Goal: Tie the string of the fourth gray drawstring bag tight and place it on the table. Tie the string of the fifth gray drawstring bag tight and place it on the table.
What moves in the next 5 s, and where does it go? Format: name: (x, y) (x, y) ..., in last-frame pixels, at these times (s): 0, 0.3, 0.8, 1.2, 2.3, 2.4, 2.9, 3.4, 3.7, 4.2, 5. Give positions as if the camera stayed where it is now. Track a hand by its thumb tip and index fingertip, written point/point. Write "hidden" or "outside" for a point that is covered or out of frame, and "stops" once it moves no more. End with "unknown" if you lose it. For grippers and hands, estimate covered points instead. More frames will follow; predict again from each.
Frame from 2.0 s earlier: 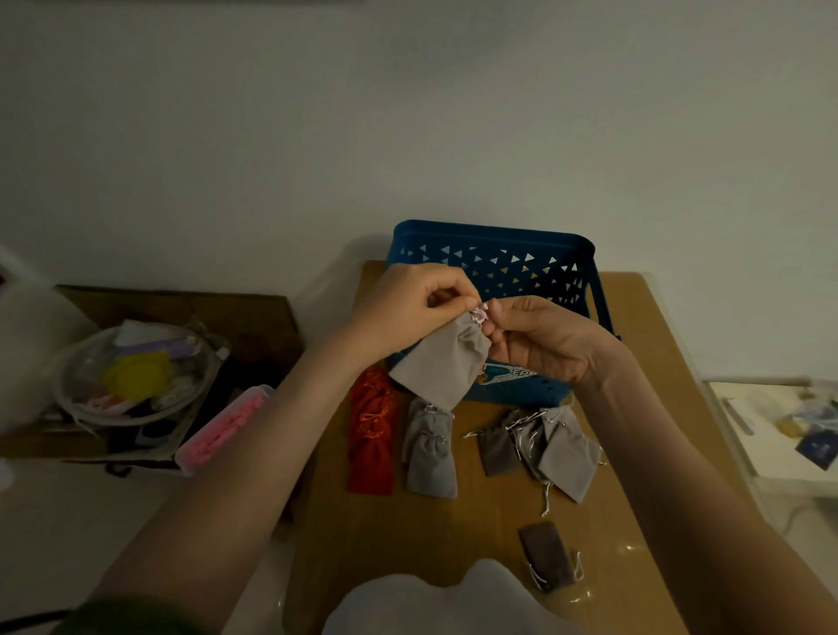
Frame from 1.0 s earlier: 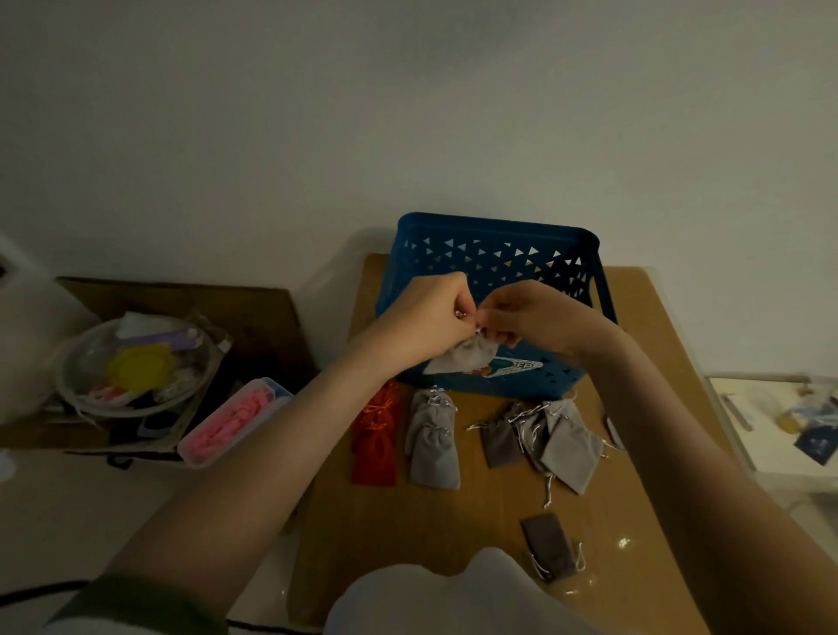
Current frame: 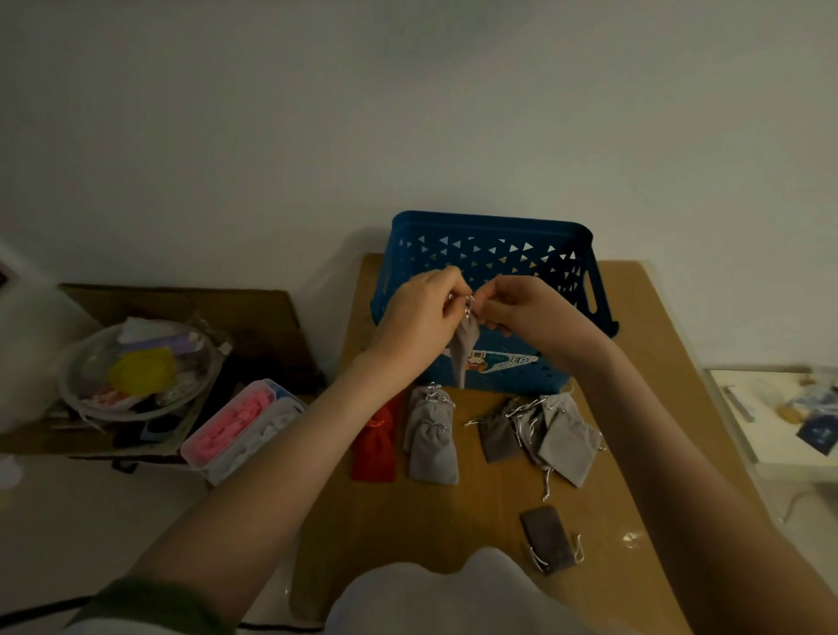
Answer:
gray drawstring bag: (463, 346) (473, 339) (468, 352) (465, 363) (462, 310) (462, 315) (443, 404) (434, 479) stops
gray drawstring bag: (571, 448) (571, 448) (571, 448) (571, 448) (571, 448) (571, 448) (571, 448) (571, 448) (571, 448) (568, 446) (543, 459)
left hand: (462, 298)/(461, 298) (467, 289)/(464, 291) (477, 304)/(475, 309) (481, 328)/(483, 322) (449, 286)/(453, 299) (445, 296)/(451, 312) (435, 369)/(444, 385) (417, 447)/(414, 455) (453, 405)/(450, 416) (541, 422)/(543, 424) (527, 439)/(516, 449)
right hand: (473, 303)/(469, 313) (480, 287)/(472, 306) (486, 299)/(476, 312) (486, 322)/(484, 333) (483, 302)/(479, 310) (481, 307)/(477, 316) (461, 351)/(448, 370) (431, 460)/(447, 444) (448, 458)/(467, 429) (578, 446)/(595, 447) (572, 468)/(574, 467)

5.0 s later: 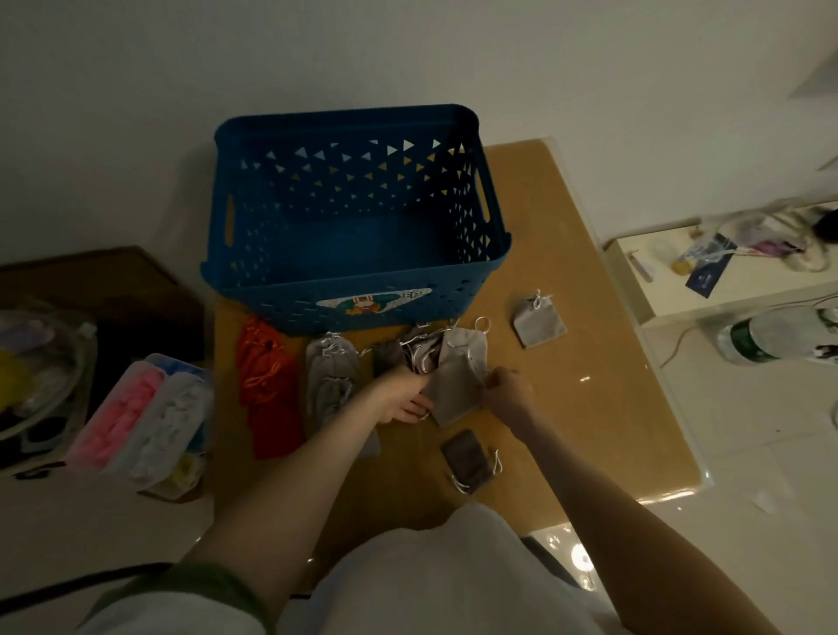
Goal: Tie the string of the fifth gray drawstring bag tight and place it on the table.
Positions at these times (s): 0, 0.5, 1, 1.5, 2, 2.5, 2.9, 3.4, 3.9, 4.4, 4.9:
gray drawstring bag: (454, 390) (446, 361) (336, 323) (310, 297) (286, 293) (329, 335) (311, 340) (344, 338) (320, 342) (307, 319) (313, 272)
left hand: (435, 376)/(428, 384) (409, 312)/(425, 365) (281, 269)/(307, 284) (258, 231)/(273, 237) (222, 235)/(235, 251) (347, 297)/(365, 278) (300, 241)/(313, 289) (297, 250)/(301, 258) (292, 270)/(283, 256) (309, 271)/(306, 252) (264, 247)/(262, 271)
right hand: (485, 389)/(488, 386) (453, 320)/(450, 326) (343, 275)/(336, 287) (347, 217)/(334, 237) (377, 233)/(374, 248) (315, 255)/(304, 269) (316, 255)/(310, 256) (311, 268)/(314, 285) (309, 241)/(305, 293) (317, 245)/(314, 257) (384, 214)/(367, 229)

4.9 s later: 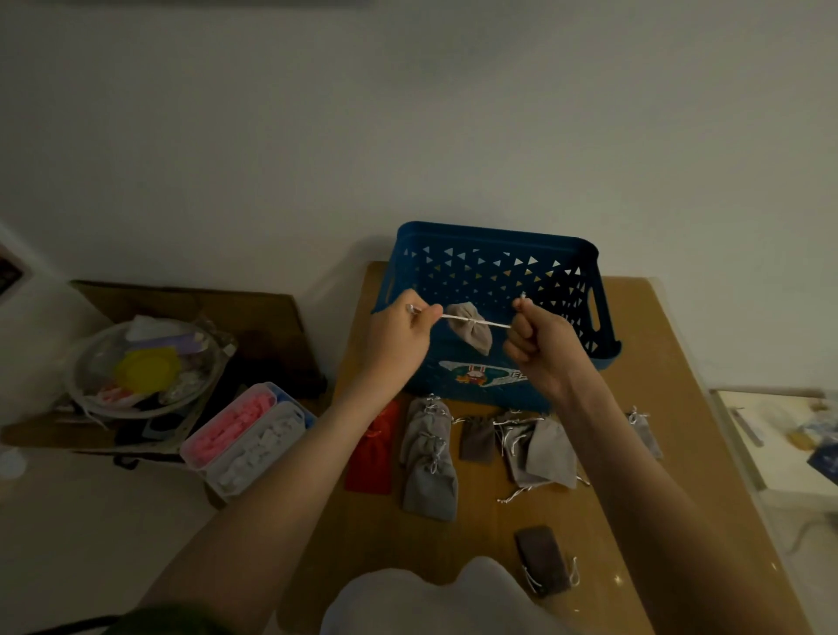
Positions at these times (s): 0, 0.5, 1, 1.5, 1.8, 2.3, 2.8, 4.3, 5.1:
gray drawstring bag: (470, 327) (450, 373) (471, 376) (477, 370) (476, 364) (473, 373) (462, 377) (430, 381) (456, 366)
left hand: (436, 304)/(428, 321) (468, 303)/(460, 325) (475, 293)/(482, 282) (468, 307)/(470, 317) (477, 309)/(478, 322) (464, 318)/(466, 338) (472, 320)/(475, 344) (446, 322)/(448, 341) (468, 324)/(473, 335)
right hand: (524, 300)/(512, 308) (462, 332)/(461, 341) (483, 311)/(480, 311) (481, 306)/(470, 306) (483, 302)/(476, 302) (481, 323)/(475, 330) (462, 305)/(464, 315) (462, 325)/(457, 347) (468, 323)/(469, 326)

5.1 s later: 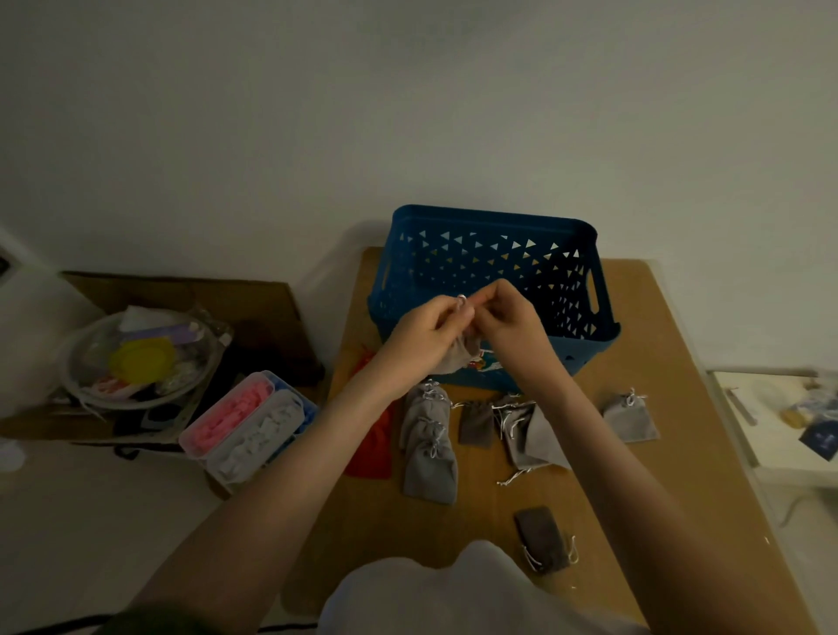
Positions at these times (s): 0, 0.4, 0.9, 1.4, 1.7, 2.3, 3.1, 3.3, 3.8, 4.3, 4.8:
gray drawstring bag: (454, 351) (447, 347) (453, 352) (445, 354) (438, 346) (438, 363) (449, 364) (445, 363) (436, 361) (455, 350) (456, 414)
left hand: (466, 308)/(472, 319) (448, 293)/(451, 316) (453, 295)/(462, 304) (457, 297)/(468, 300) (461, 293)/(471, 300) (461, 305)/(462, 308) (446, 323)/(449, 332) (449, 318)/(449, 332) (452, 321)/(445, 298) (444, 329)/(439, 335) (437, 401)/(434, 408)
right hand: (466, 306)/(467, 310) (467, 299)/(465, 310) (466, 300)/(469, 305) (460, 308)/(457, 323) (465, 309)/(464, 324) (462, 312)/(459, 325) (457, 316)/(454, 336) (460, 318)/(461, 334) (455, 334)/(454, 333) (474, 332)/(484, 338) (468, 389)/(471, 398)

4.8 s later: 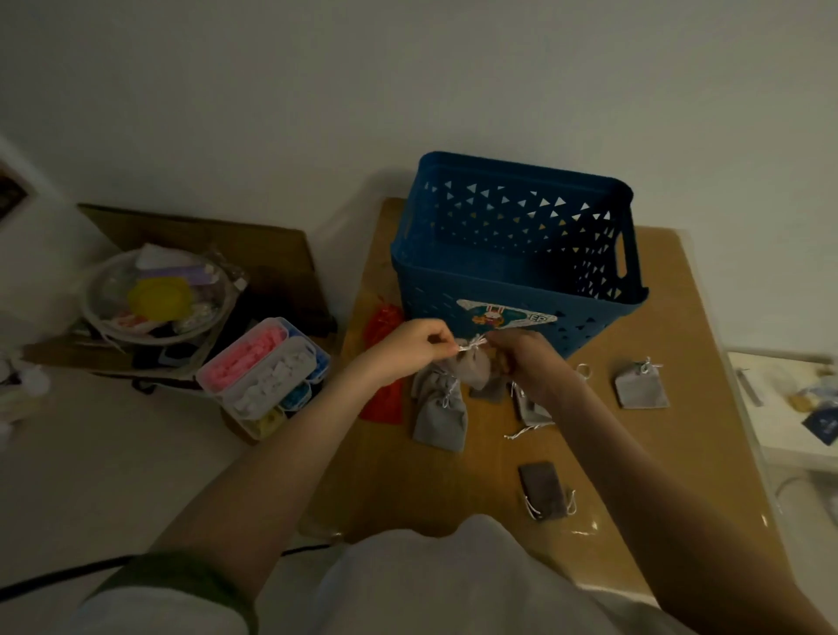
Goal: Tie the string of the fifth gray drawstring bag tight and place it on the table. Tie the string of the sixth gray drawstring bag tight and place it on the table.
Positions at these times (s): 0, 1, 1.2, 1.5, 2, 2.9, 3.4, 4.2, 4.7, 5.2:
gray drawstring bag: (473, 367) (437, 446) stops
gray drawstring bag: (540, 407) (540, 407) (569, 379) (572, 378) (568, 375) (552, 255) (529, 223) (492, 241) (498, 275) (490, 251)
left hand: (455, 351)/(453, 358) (478, 374)/(476, 376) (513, 371)/(511, 375) (550, 390)/(539, 379) (562, 367)/(551, 379) (507, 243)/(524, 237) (488, 182)/(510, 192) (423, 218)/(433, 224) (451, 204)/(465, 218) (420, 221)/(433, 223)
right hand: (486, 343)/(489, 352) (497, 396)/(496, 396) (549, 387)/(559, 391) (560, 391)/(559, 396) (565, 387)/(562, 391) (565, 234)/(542, 235) (560, 206)/(556, 188) (583, 241)/(581, 244) (528, 258)/(547, 239) (555, 248)/(527, 248)

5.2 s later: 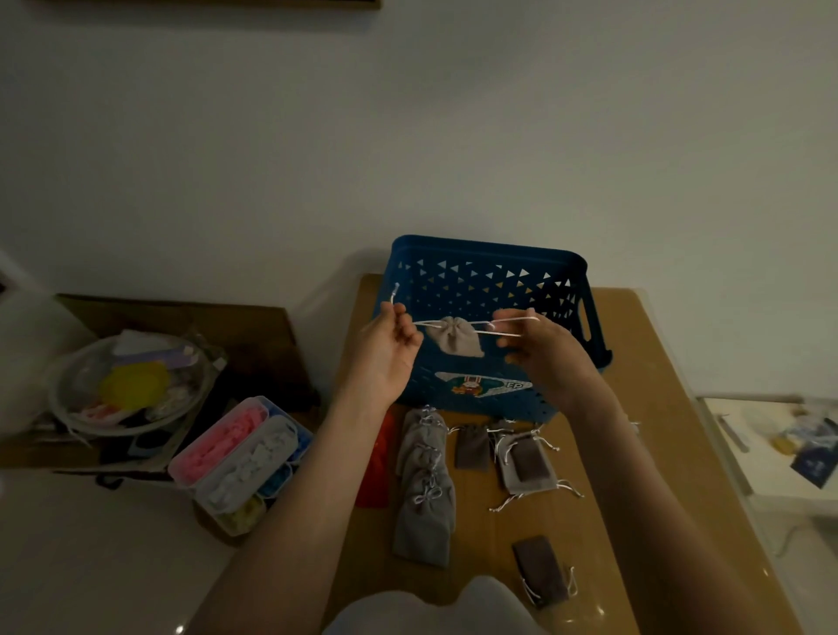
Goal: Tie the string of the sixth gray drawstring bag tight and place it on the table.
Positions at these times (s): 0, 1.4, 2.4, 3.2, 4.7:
gray drawstring bag: (456, 336) (485, 372) (480, 379) (479, 381) (497, 314)
left hand: (393, 305)/(404, 307) (469, 309)/(481, 330) (466, 309)/(475, 330) (463, 318)/(455, 316) (416, 296)/(429, 324)
right hand: (519, 322)/(493, 324) (474, 312)/(474, 310) (472, 331)/(466, 325) (469, 320)/(459, 348) (547, 318)/(548, 314)

